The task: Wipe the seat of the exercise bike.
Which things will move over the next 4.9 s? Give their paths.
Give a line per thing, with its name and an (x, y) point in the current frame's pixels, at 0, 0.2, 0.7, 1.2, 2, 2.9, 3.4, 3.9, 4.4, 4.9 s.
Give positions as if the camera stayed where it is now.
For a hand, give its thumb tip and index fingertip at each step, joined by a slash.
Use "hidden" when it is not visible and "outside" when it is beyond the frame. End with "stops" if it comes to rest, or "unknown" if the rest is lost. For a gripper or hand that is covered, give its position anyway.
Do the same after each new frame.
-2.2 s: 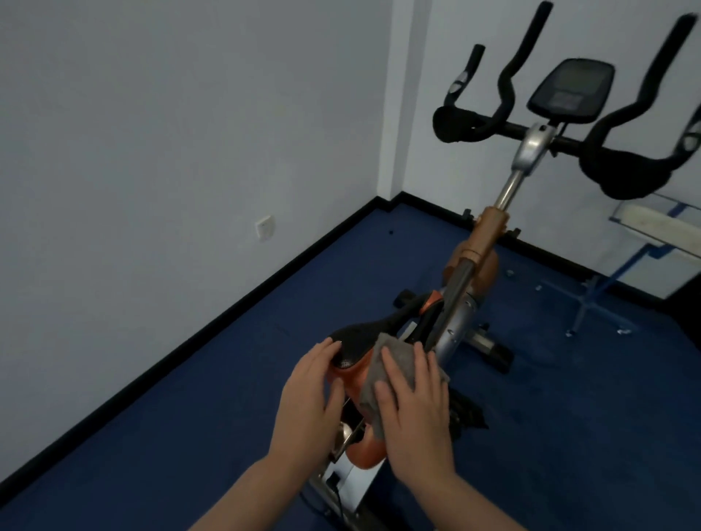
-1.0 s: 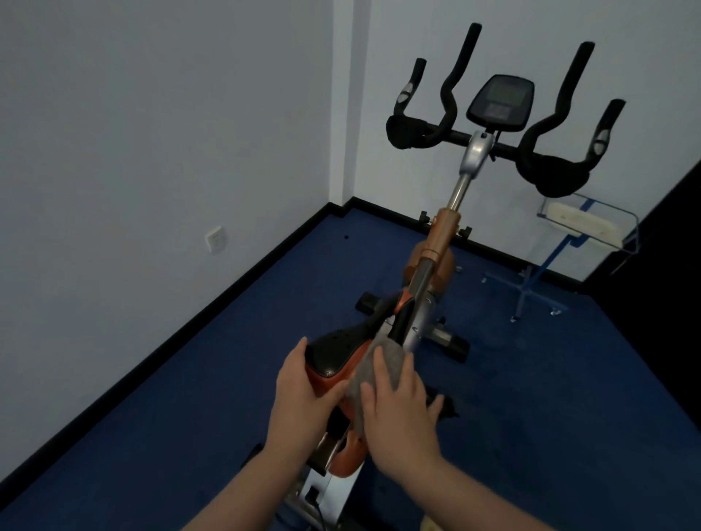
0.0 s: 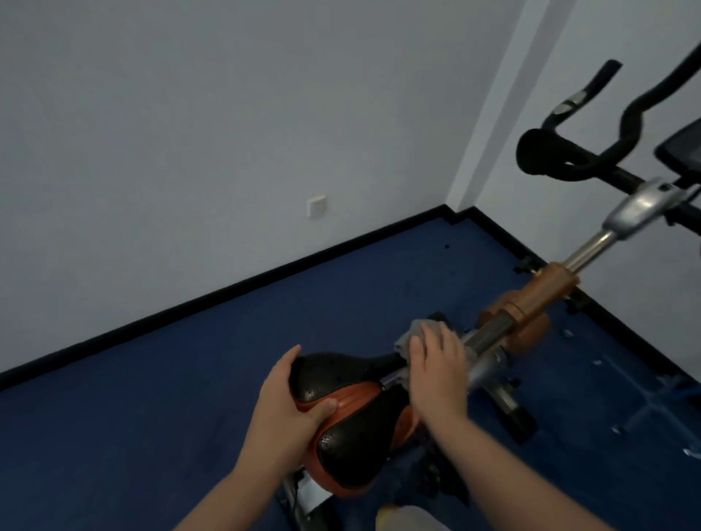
grey cleaning cloth: (425, 342) (419, 364) (414, 360) (405, 359) (358, 366) (350, 387) (313, 390) (298, 373) (318, 395) (330, 375)
left hand: (333, 405)/(301, 343) (334, 405)/(289, 360) (329, 398)/(297, 399) (329, 400)/(294, 401) (316, 412)/(292, 400) (314, 418)/(316, 419) (356, 446)/(291, 427) (361, 484)/(318, 462) (353, 486)/(319, 454) (314, 422)/(314, 389)
right hand: (416, 335)/(421, 326) (415, 344)/(409, 351) (410, 339)/(408, 361) (389, 334)/(392, 354) (353, 356)/(327, 344) (349, 382)/(318, 372) (295, 376)/(273, 381) (279, 441)/(285, 444) (331, 421)/(294, 429) (323, 385)/(303, 350)

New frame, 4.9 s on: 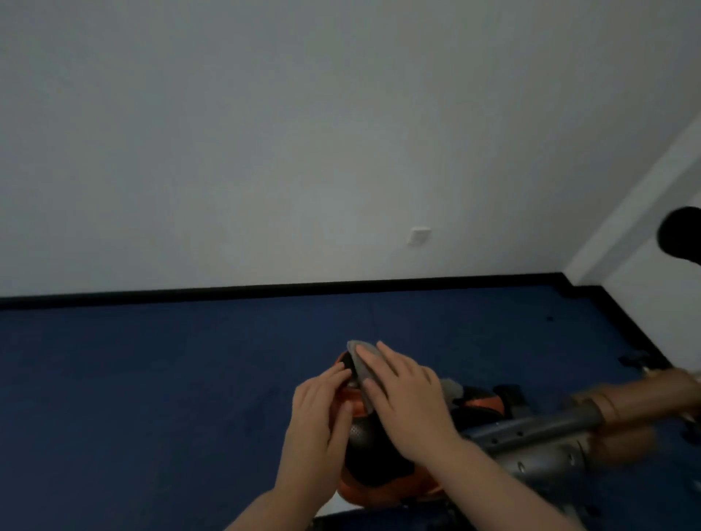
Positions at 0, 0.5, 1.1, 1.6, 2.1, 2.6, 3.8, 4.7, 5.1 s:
grey cleaning cloth: (375, 370) (411, 384) (379, 423) (372, 415) (405, 407) (394, 392) (388, 416) (401, 395) (386, 419)
left hand: (346, 404)/(356, 372) (341, 372)/(363, 358) (379, 361)/(402, 355) (379, 358)/(403, 355) (377, 354)/(401, 353) (396, 352)/(399, 363) (387, 347)/(398, 364) stops
right hand: (365, 374)/(360, 341) (386, 391)/(383, 356) (336, 427)/(355, 389) (355, 405)/(370, 372) (379, 398)/(408, 378) (371, 391)/(399, 357) (336, 399)/(368, 378) (388, 377)/(439, 386) (330, 402)/(379, 393)

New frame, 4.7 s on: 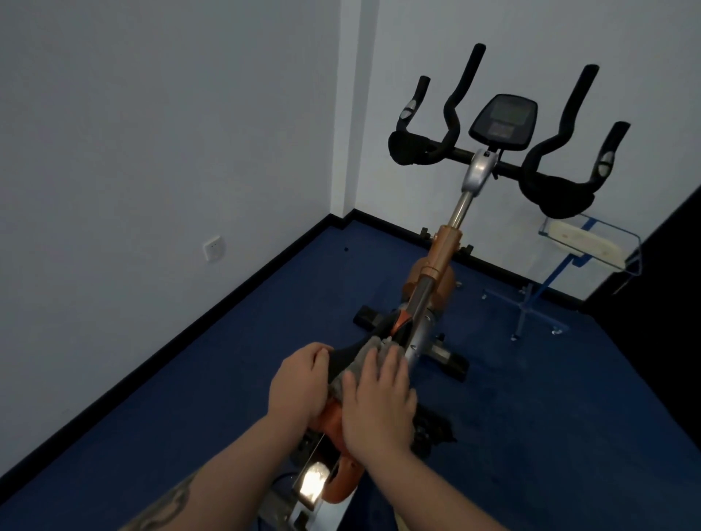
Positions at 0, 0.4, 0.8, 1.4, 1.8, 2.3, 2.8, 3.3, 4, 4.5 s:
grey cleaning cloth: (367, 366) (371, 393) (371, 402) (387, 361) (383, 342) (375, 352) (397, 331) (391, 326) (377, 335) (378, 335)
left hand: (321, 345)/(336, 349) (321, 344)/(336, 348) (322, 346)/(335, 348) (321, 347)/(335, 351) (319, 346)/(331, 346) (314, 356)/(313, 349) (318, 364)/(301, 353) stops
right hand: (350, 363)/(380, 335) (327, 429)/(346, 383) (344, 416)/(364, 368) (380, 359)/(412, 341) (371, 337)/(394, 314) (356, 335)/(337, 317) (395, 313)/(377, 314) (382, 314)/(373, 307) (376, 314)/(374, 320) (374, 317)/(371, 334)

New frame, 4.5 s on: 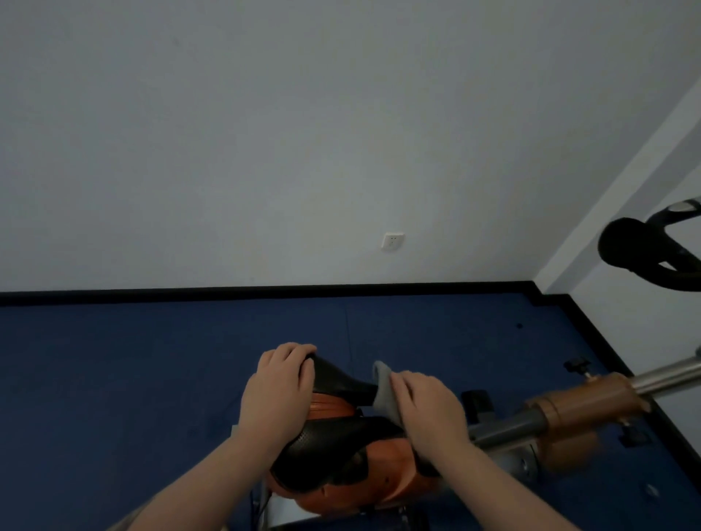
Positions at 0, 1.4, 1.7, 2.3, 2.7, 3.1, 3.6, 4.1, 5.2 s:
grey cleaning cloth: (387, 394) (287, 365) (317, 365) (324, 373) (363, 395) (391, 387) (345, 399) (345, 407) (317, 437)
left hand: (309, 355)/(316, 341) (292, 449)/(279, 404) (291, 451)/(278, 405) (277, 433)/(284, 398) (310, 380)/(327, 346) (318, 366)/(343, 347) (317, 368)/(342, 354) (313, 362)/(336, 360) (339, 369)/(346, 371)
right hand: (393, 373)/(387, 388) (264, 350)/(268, 369) (303, 343)/(298, 361) (319, 352)/(324, 353) (360, 383)/(366, 378) (368, 381)/(407, 367) (316, 406)/(364, 386) (316, 400)/(360, 393) (299, 417)/(360, 430)

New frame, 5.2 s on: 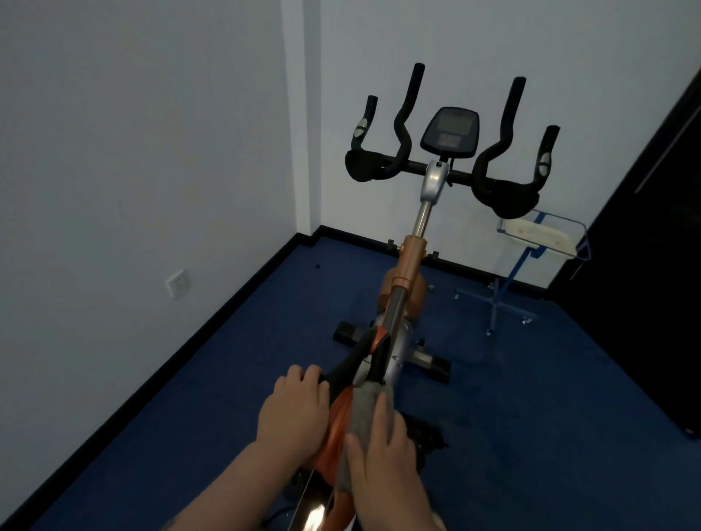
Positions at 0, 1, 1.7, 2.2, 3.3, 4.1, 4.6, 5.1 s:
grey cleaning cloth: (368, 420) (361, 393) (356, 414) (365, 397) (357, 357) (299, 406) (277, 422) (280, 422)
left hand: (323, 375)/(322, 374) (322, 371)/(330, 369) (321, 374)/(332, 371) (323, 372)/(329, 364) (295, 389)/(284, 378) (363, 426)/(289, 450) (342, 440)/(289, 457) (345, 439)/(292, 456)
right hand: (346, 428)/(381, 382) (346, 393)/(377, 352) (333, 440)/(364, 376) (349, 400)/(390, 373) (360, 351)/(351, 356) (294, 399)/(266, 403) (267, 418)/(270, 435) (266, 422)/(260, 452)

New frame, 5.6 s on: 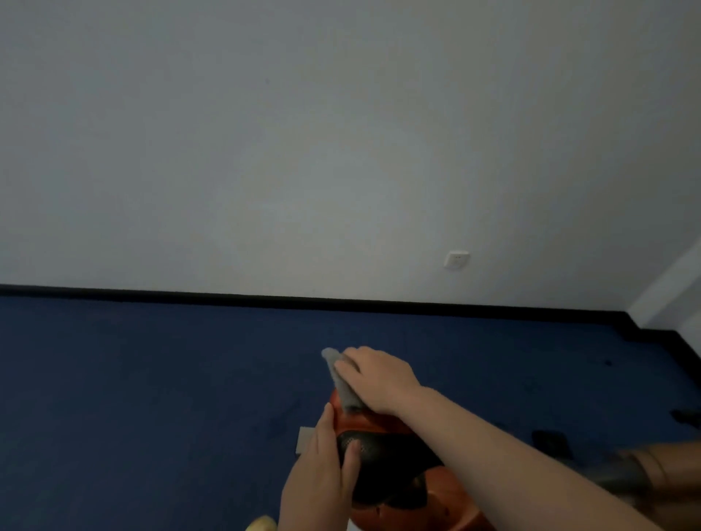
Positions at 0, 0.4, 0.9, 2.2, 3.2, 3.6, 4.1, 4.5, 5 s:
grey cleaning cloth: (345, 378) (366, 376) (370, 386) (446, 406) (358, 439) (390, 444) (394, 442) (377, 432) (406, 428)
left hand: (359, 424)/(326, 386) (353, 430)/(328, 389) (356, 433)/(331, 389) (388, 377)/(409, 371) (379, 380)/(401, 378) (405, 378)/(413, 389) (403, 375)/(410, 392) (402, 375)/(412, 391) (403, 376)/(415, 389)
right hand: (338, 359)/(343, 367) (361, 353)/(365, 363) (365, 369)/(378, 357) (411, 399)/(472, 391) (340, 417)/(395, 444) (378, 428)/(434, 462) (374, 425)/(435, 461) (350, 411)/(419, 446) (389, 413)/(448, 445)

